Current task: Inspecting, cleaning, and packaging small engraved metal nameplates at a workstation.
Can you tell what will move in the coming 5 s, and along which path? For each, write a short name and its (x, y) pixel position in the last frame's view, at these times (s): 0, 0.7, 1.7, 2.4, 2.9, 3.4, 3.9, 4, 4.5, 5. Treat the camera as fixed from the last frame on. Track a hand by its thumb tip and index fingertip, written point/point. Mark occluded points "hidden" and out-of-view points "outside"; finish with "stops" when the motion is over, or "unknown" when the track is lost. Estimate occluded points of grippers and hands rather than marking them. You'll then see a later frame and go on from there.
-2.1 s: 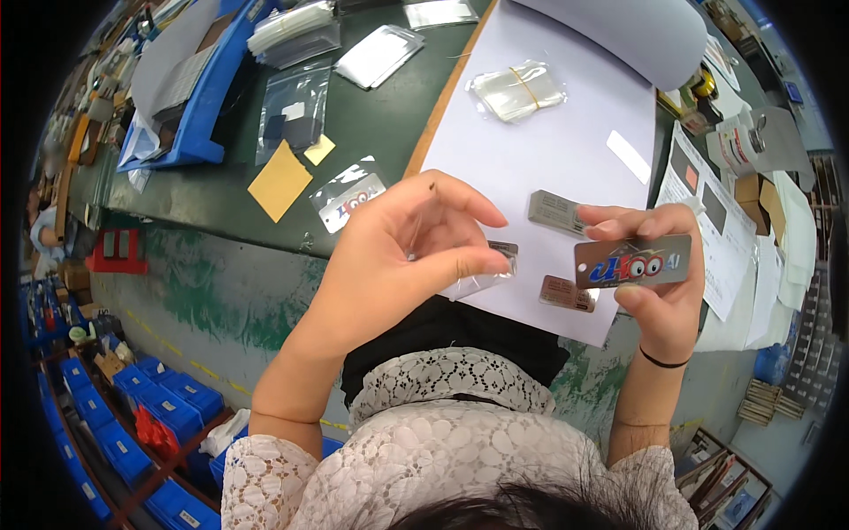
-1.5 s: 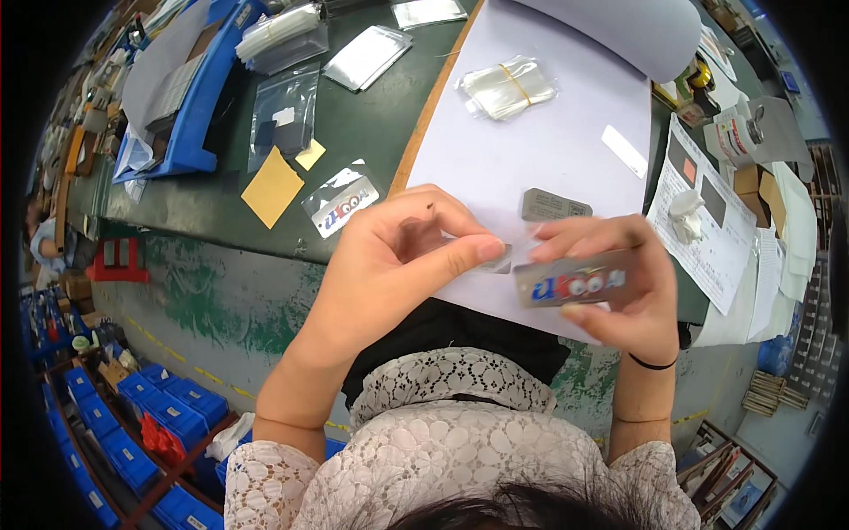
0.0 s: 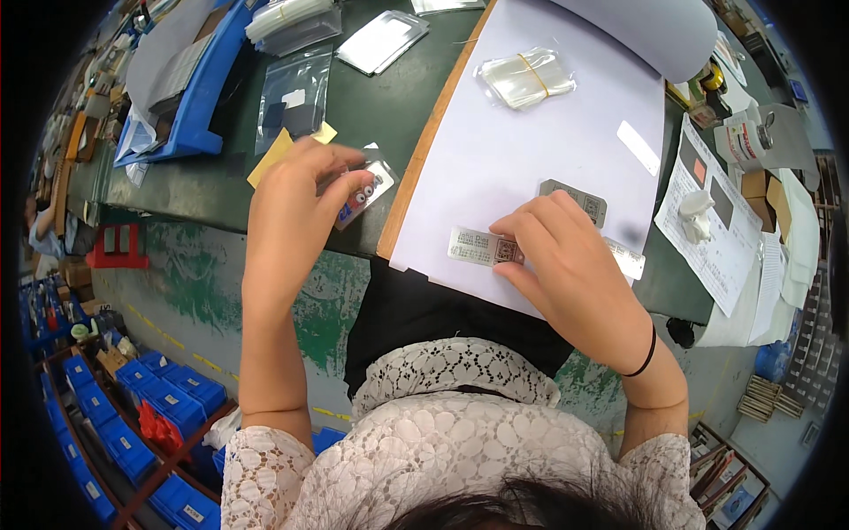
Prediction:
metal nameplate with colorful logo: (486, 248) (606, 233) (503, 242) (358, 188) (358, 188) (358, 188) (358, 188) (358, 188) hidden hidden
metal nameplate with colorful logo: (624, 261) hidden hidden (623, 258) (645, 273) (603, 276) (503, 266) (451, 212) (401, 199) (358, 188)
loose clear plastic sleeves: hidden (458, 252) (487, 259) (502, 278) (511, 290) (523, 282) (495, 265) (445, 215) (401, 199) (360, 186)
left hand: (361, 178)/(356, 168) (483, 236)/(485, 244) (531, 239)/(533, 243) (300, 112)/(314, 100) (537, 284)/(543, 262) (535, 296)/(532, 279) (519, 278)/(515, 271) (457, 229)/(451, 219) (508, 91)/(501, 77) (518, 80)/(514, 77)
right hand: (518, 268)/(512, 233) (588, 268)/(600, 188) (536, 260)/(532, 199) (629, 279)/(640, 253) (624, 307)/(642, 234) (596, 302)/(611, 236) (528, 324)/(534, 237) (546, 315)/(555, 238) (596, 216)/(602, 196) (554, 119)/(547, 98)

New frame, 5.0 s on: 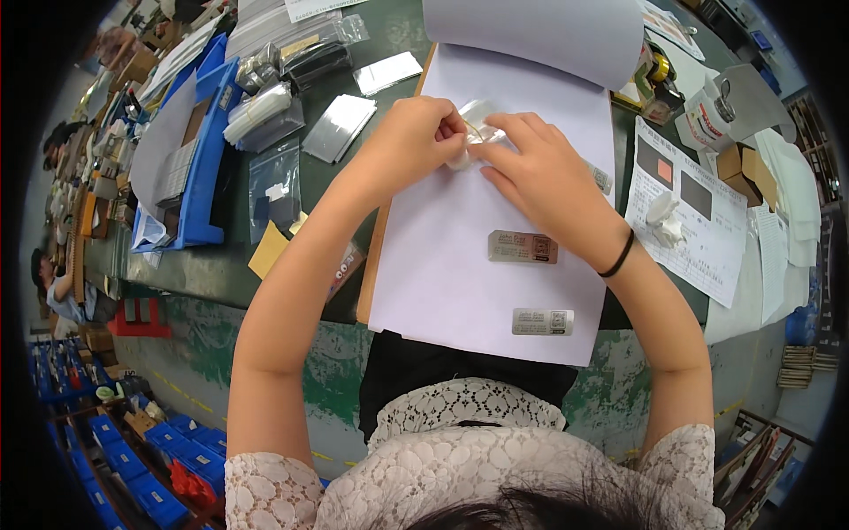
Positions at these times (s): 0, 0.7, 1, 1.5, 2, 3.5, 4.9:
metal nameplate with colorful logo: (543, 322) (543, 322) (543, 322) (543, 322) (538, 320) (401, 280) (333, 271)
metal nameplate with colorful logo: (600, 179) (600, 179) (600, 179) (600, 179) (600, 179) (600, 179) (516, 274)
loose clear plastic sleeves: hidden (447, 238) (492, 241) (425, 283) (431, 365) (379, 284) (448, 309)
left hand: (458, 140)/(456, 136) (413, 249)/(429, 247) (391, 212)/(466, 243) (439, 266)/(464, 249) (444, 338)/(456, 343) (415, 286)/(411, 269) (486, 311)/(489, 315)
right hand: (495, 169)/(484, 151) (488, 203)/(479, 208) (528, 258)/(521, 229) (549, 333)/(549, 292) (552, 338)/(552, 316) (547, 289)/(545, 240) (539, 300)/(536, 224)

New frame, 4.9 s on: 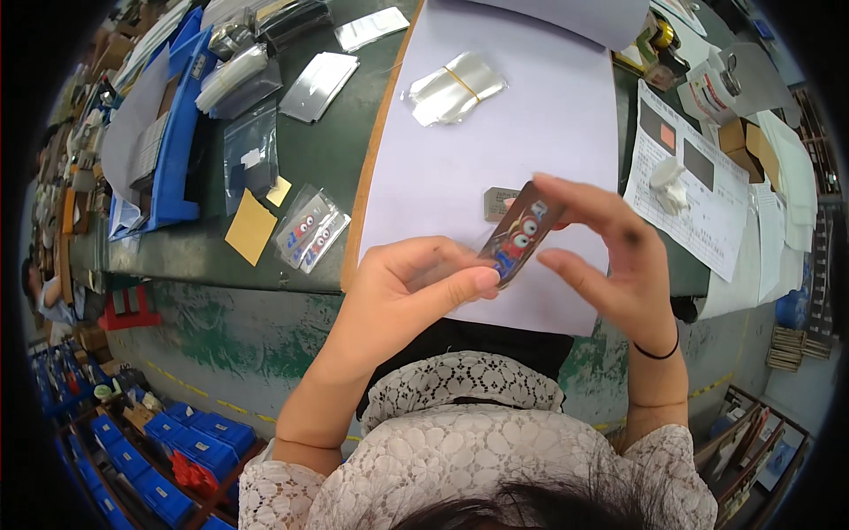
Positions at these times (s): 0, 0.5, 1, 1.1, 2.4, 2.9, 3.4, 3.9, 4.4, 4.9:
metal nameplate with colorful logo: (520, 235) (303, 221) (318, 233) (318, 233) (318, 233) (318, 233) hidden hidden hidden hidden
metal nameplate with colorful logo: (501, 204) (501, 204) (528, 208) (527, 216) (544, 279) (441, 276) (321, 230) stops
metal nameplate with colorful logo: hidden hidden hidden (525, 203) (525, 203) (525, 203) (523, 206) (516, 239) (523, 244) (581, 244)
loose clear plastic sleeves: (444, 274) (292, 228) (364, 225) (406, 234) (466, 296) (419, 277) (271, 218) (428, 245) (434, 253) (469, 300)
left hand: (487, 276)/(489, 280) (330, 212)/(327, 199) (399, 205)/(404, 185) (452, 223)/(452, 196) (504, 301)/(506, 302) (470, 278)/(476, 273) (292, 187)/(300, 177) (474, 245)/(479, 217) (478, 256)/(488, 225) (488, 306)/(488, 308)
right hand: (545, 263)/(543, 178) (541, 259)/(538, 191) (561, 231)/(562, 197) (561, 237)/(563, 201) (542, 310)/(529, 250) (506, 321)/(490, 242) (554, 229)/(557, 195) (550, 259)/(555, 220) (555, 248)/(552, 202) (564, 281)/(586, 214)

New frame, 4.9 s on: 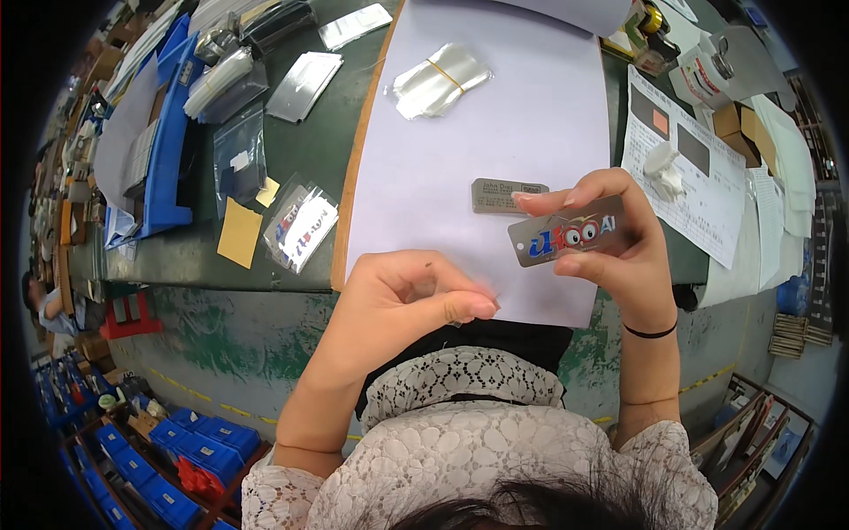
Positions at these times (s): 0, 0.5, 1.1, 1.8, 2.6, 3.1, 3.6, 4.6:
metal nameplate with colorful logo: (568, 232) (521, 241) (302, 218) (306, 226) stops
metal nameplate with colorful logo: (508, 196) (508, 196) (508, 196) (512, 210) (519, 261) (531, 264) (570, 252) (457, 272)
loose clear plastic sleeves: (458, 294) (452, 287) (286, 225) (412, 231) (449, 265) (447, 271) (447, 284) (447, 272)
left hand: (476, 299)/(477, 302) (483, 284)/(485, 292) (318, 200)/(319, 195) (453, 220)/(457, 190) (478, 264)/(490, 236) (482, 270)/(487, 236) (459, 274)/(469, 267) (487, 276)/(494, 271)
right hand: (554, 271)/(573, 201) (535, 263)/(532, 182) (549, 219)/(551, 175) (551, 232)/(557, 192) (553, 281)/(564, 239) (558, 289)/(573, 250) (560, 285)/(572, 224) (496, 334)/(488, 239)

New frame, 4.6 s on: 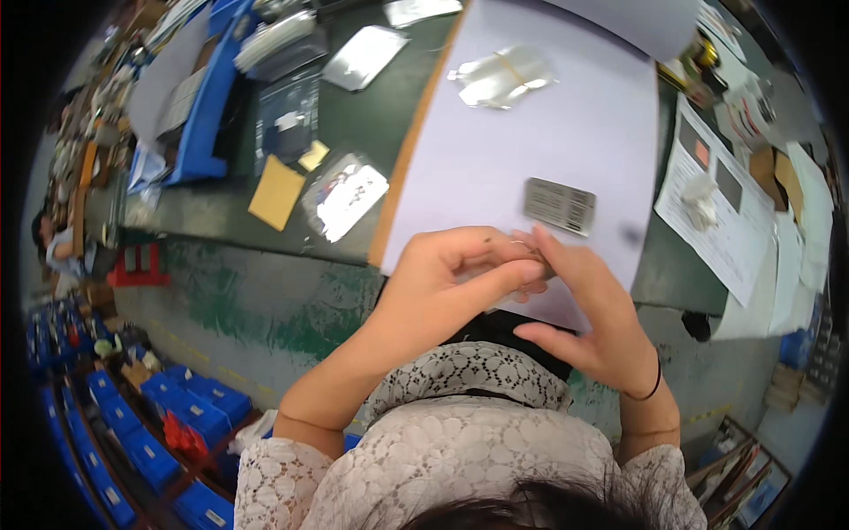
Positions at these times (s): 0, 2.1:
left hand: (530, 271)/(536, 268) (418, 159)/(420, 175)
right hand: (527, 331)/(537, 235) (542, 136)/(519, 122)

